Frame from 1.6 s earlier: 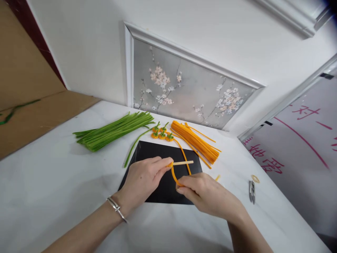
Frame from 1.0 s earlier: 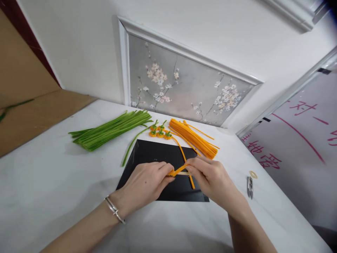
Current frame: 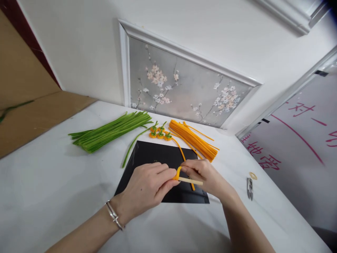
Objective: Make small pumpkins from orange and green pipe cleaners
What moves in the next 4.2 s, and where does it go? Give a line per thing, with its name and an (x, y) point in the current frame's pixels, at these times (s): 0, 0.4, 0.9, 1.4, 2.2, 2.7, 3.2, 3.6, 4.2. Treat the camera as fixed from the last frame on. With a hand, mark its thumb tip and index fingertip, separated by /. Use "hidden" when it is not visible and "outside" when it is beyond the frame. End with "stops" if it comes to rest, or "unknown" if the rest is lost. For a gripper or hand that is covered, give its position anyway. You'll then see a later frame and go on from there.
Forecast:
orange pipe cleaner: (179, 170) (176, 175) (173, 186) (180, 170) (175, 169) (178, 176) (173, 190) (166, 171) (168, 171)
wooden stick: (181, 179) (178, 170) (171, 163) (174, 170) (177, 172) (174, 168) (171, 172) (164, 158) (166, 162)
left hand: (177, 179)/(172, 183) (171, 171)/(177, 162) (165, 166)/(166, 165) (169, 173)/(169, 171) (173, 174)/(173, 169) (171, 171)/(174, 166) (171, 175)/(168, 182) (163, 164)/(167, 160) (161, 163)/(166, 161)
right hand: (183, 168)/(186, 178) (179, 180)/(184, 188) (181, 193)/(188, 203) (188, 167)/(183, 169) (182, 170)/(184, 177) (177, 180)/(175, 168) (178, 170)/(176, 166) (170, 179)/(171, 187) (175, 175)/(173, 178)

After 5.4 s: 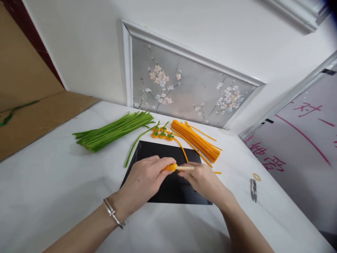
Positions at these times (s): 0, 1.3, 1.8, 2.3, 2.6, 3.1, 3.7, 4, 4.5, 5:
orange pipe cleaner: (172, 167) (177, 171) (175, 173) (174, 176) (176, 176) (177, 174) (173, 170) (169, 168) (173, 172) (176, 175)
wooden stick: (176, 168) (179, 173) (176, 166) (174, 167) (175, 172) (177, 176) (174, 169) (168, 166) (174, 171) (177, 176)
left hand: (168, 168)/(175, 164) (170, 171)/(179, 163) (168, 169)/(177, 163) (170, 168)/(175, 165) (171, 172)/(174, 172) (172, 174)/(178, 168) (171, 170)/(178, 170) (167, 168)/(173, 169) (173, 175)/(175, 170) (176, 177)/(174, 179)
right hand: (181, 172)/(180, 175) (183, 169)/(182, 172) (178, 182)/(185, 188) (180, 189)/(187, 195) (183, 174)/(183, 177) (186, 163)/(182, 162) (179, 178)/(182, 182) (181, 187)/(185, 191) (185, 173)/(184, 173) (184, 162)/(183, 162)

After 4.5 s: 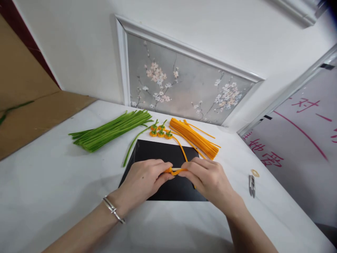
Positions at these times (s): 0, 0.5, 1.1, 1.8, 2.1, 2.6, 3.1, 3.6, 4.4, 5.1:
orange pipe cleaner: (171, 171) (174, 173) (173, 172) (169, 167) (175, 173) (174, 175) (173, 169) (171, 168) (176, 178) (173, 167)
wooden stick: (172, 169) (175, 174) (170, 172) (169, 164) (175, 173) (172, 174) (171, 169) (154, 168) (161, 175) (154, 168)
left hand: (171, 174)/(173, 168) (174, 175)/(172, 177) (174, 175)/(182, 171) (165, 166)/(168, 164) (173, 175)/(173, 172) (176, 175)/(179, 165) (172, 170)/(176, 169) (167, 169)/(172, 165) (177, 180)/(171, 181) (170, 168)/(173, 166)
right hand: (182, 171)/(182, 172) (182, 160)/(181, 160) (180, 170)/(179, 175) (180, 177)/(181, 182) (187, 160)/(187, 164) (182, 163)/(195, 174) (180, 179)/(187, 187) (181, 188)/(189, 197) (181, 161)/(187, 171) (177, 178)/(186, 188)

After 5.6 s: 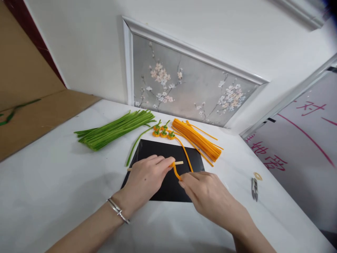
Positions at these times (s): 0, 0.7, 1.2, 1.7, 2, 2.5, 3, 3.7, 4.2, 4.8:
orange pipe cleaner: (174, 166) (180, 179) (177, 171) (174, 163) (176, 167) (180, 177) (173, 174) (176, 163) (171, 172) (178, 174)
wooden stick: (156, 166) (164, 176) (165, 171) (164, 167) (159, 169) (162, 175) (167, 176) (173, 166) (167, 178) (171, 183)
left hand: (170, 166)/(174, 164) (183, 183)/(176, 183) (177, 173)/(184, 165) (173, 165)/(181, 161) (174, 169)/(181, 164) (181, 179)/(180, 179) (181, 176)/(183, 182) (179, 165)/(181, 163) (179, 162)/(184, 168) (183, 167)/(188, 178)
right hand: (184, 182)/(187, 192) (185, 164)/(185, 170) (184, 165)/(189, 177) (180, 174)/(181, 183) (181, 174)/(183, 183) (183, 170)/(190, 176) (185, 165)/(184, 171) (185, 165)/(182, 165) (189, 162)/(187, 157) (187, 168)/(185, 166)

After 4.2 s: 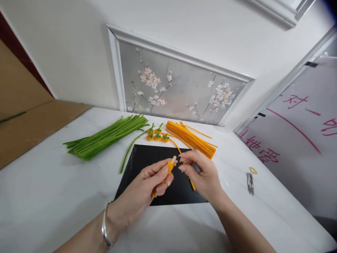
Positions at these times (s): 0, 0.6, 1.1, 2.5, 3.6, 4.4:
orange pipe cleaner: (164, 177) (171, 178) (172, 170) (166, 185) (168, 173) (169, 167)
wooden stick: (160, 183) (164, 188) (165, 177) (160, 194) (161, 175) (165, 167)
left hand: (171, 166)/(176, 171) (175, 170)/(181, 182) (172, 172)/(177, 180) (170, 163)/(181, 180) (167, 175)/(174, 176) (167, 177)/(166, 160)
right hand: (181, 165)/(178, 160) (179, 171)/(178, 170) (177, 169)/(173, 164) (182, 162)/(180, 163) (180, 171)/(174, 172) (184, 168)/(180, 166)

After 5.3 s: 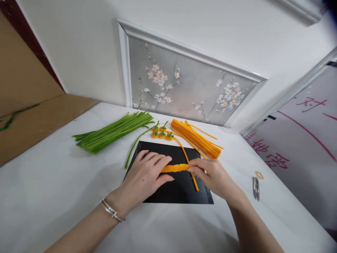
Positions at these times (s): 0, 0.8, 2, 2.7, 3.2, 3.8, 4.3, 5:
orange pipe cleaner: (174, 168) (165, 170) (161, 167) (173, 196) (168, 177) (163, 156) (159, 166) (167, 173)
wooden stick: (177, 168) (180, 167) (181, 157) hidden hidden hidden (182, 155) (182, 155)
green pipe cleaner: (135, 141) (135, 141) (135, 141) (128, 143) (124, 129) (212, 168) (210, 164) (207, 164)
left hand: (172, 174)/(173, 163) (168, 171)/(168, 175) (171, 169)/(175, 168) (178, 202)/(178, 208) unknown
right hand: (190, 167)/(187, 169) (190, 163)/(192, 172) (193, 161)/(194, 162) (129, 156)/(128, 158) (134, 130)/(122, 130) (190, 157)/(184, 157) (191, 162)/(186, 162) (191, 165)/(184, 167)

